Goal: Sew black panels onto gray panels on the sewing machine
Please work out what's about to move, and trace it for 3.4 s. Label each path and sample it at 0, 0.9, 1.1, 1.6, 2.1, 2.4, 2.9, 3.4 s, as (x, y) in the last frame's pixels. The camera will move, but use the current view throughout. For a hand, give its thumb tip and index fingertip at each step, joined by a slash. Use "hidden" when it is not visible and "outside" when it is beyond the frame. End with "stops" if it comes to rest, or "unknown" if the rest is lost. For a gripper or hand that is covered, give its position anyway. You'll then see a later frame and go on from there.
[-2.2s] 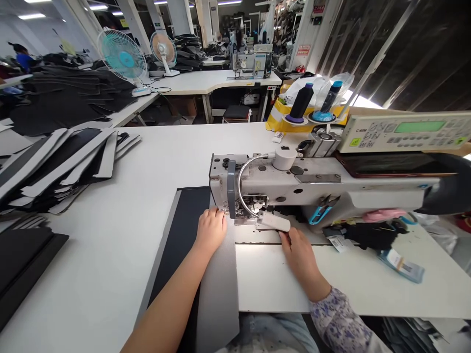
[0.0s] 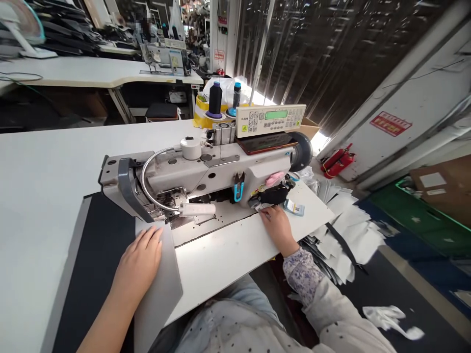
black and gray fabric panel: (114, 275) (114, 276) (114, 276) (121, 279) (119, 280) (114, 283) (116, 264) (106, 265)
small white label: (262, 207) (263, 208) (260, 211) (209, 229) (159, 232) (165, 232) hidden hidden
left hand: (159, 246)/(161, 232) (159, 245)/(160, 232) (160, 246)/(162, 233) (195, 241)/(202, 243) (152, 233)/(150, 247) (159, 237)/(160, 233) (153, 231)/(158, 227) (146, 243)/(151, 239)
right hand: (263, 211)/(262, 212) (263, 212)/(262, 215) (261, 212)/(264, 217) (214, 236)/(215, 240) (168, 251)/(161, 243) (168, 251)/(162, 243) (215, 207)/(209, 203) (220, 211)/(214, 206)

